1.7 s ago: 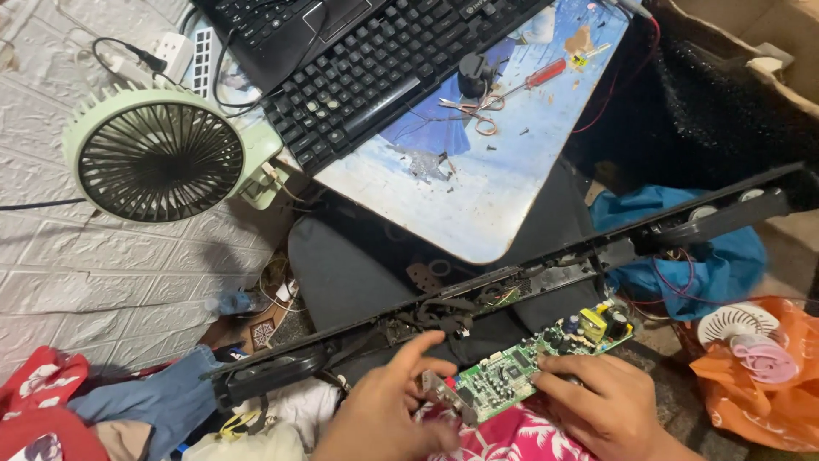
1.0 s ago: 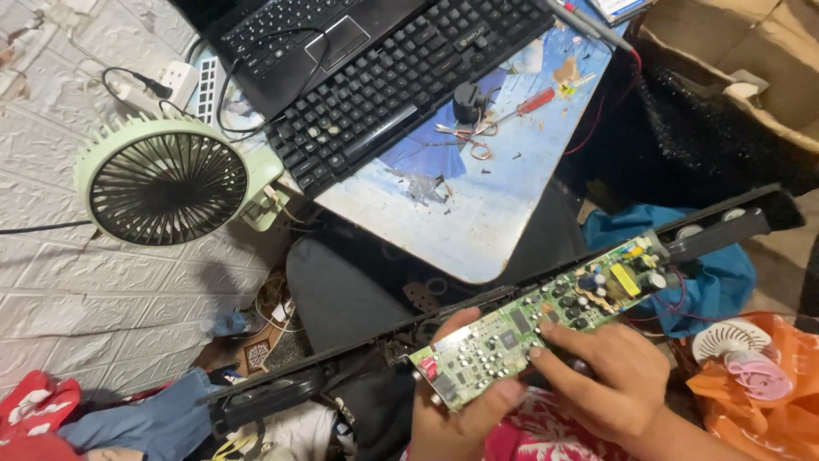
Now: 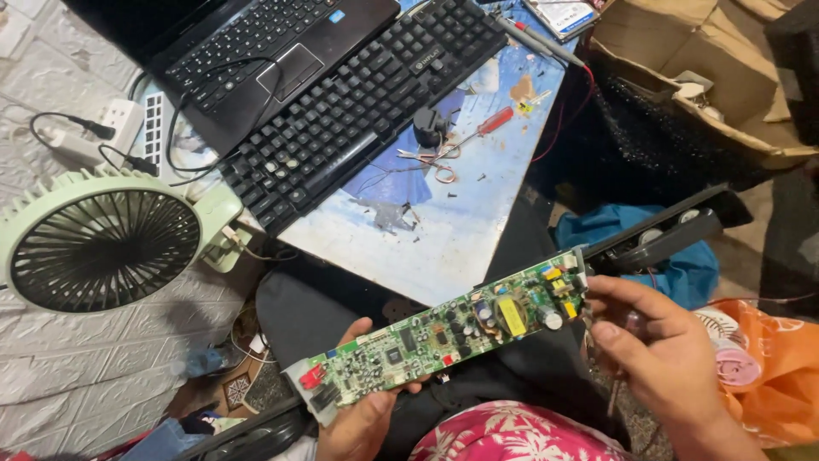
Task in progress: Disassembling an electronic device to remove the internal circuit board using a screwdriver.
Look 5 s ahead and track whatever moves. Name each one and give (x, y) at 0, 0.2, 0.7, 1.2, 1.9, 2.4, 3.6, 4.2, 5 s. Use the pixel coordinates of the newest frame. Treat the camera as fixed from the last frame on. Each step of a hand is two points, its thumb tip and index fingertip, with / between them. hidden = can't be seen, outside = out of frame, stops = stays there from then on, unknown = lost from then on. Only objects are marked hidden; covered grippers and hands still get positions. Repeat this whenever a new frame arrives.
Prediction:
long green circuit board with metal backing: (442, 336) (441, 343) (443, 345) (443, 348) (441, 350) (439, 347) (432, 367) (428, 377) (420, 388)
dark-handled screwdriver: (624, 355) (627, 351) (625, 349) (622, 350) (621, 342) (624, 347) (628, 362) (624, 369) (618, 380)
left hand: (380, 380)/(367, 319) (374, 389)/(362, 328) (387, 398)/(366, 339) (386, 401)/(366, 346) (385, 399)/(365, 340) (377, 393)/(363, 331) (374, 418)/(353, 352) (357, 418)/(342, 354) (320, 380)/(356, 431)
right hand: (597, 327)/(594, 284) (596, 330)/(596, 296) (596, 325)/(599, 301) (591, 327)/(594, 303) (586, 319)/(595, 273) (583, 328)/(589, 308) (592, 357)/(596, 338) (585, 370)/(592, 348) (582, 388)/(592, 366)

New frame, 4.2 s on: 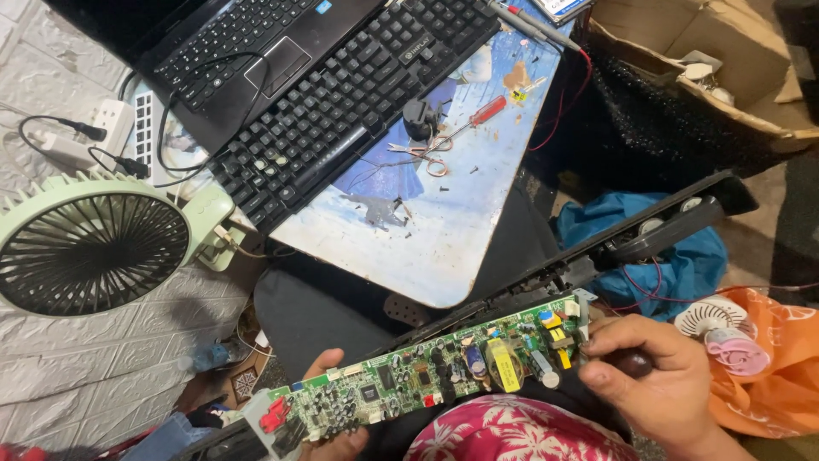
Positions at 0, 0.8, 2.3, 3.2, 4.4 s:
long green circuit board with metal backing: (425, 375) (419, 385) (436, 397) (422, 379) (417, 368)
dark-handled screwdriver: (624, 366) (619, 378) (623, 373) (622, 362) (608, 357)
left hand: (355, 417)/(340, 352) (321, 376)/(357, 427) (318, 452)/(329, 391) (292, 416)/(322, 365) (421, 393)/(373, 326)
right hand: (585, 367)/(592, 345) (581, 386)/(592, 363) (581, 375)/(592, 352) (588, 363)/(596, 346) (578, 358)/(582, 345)

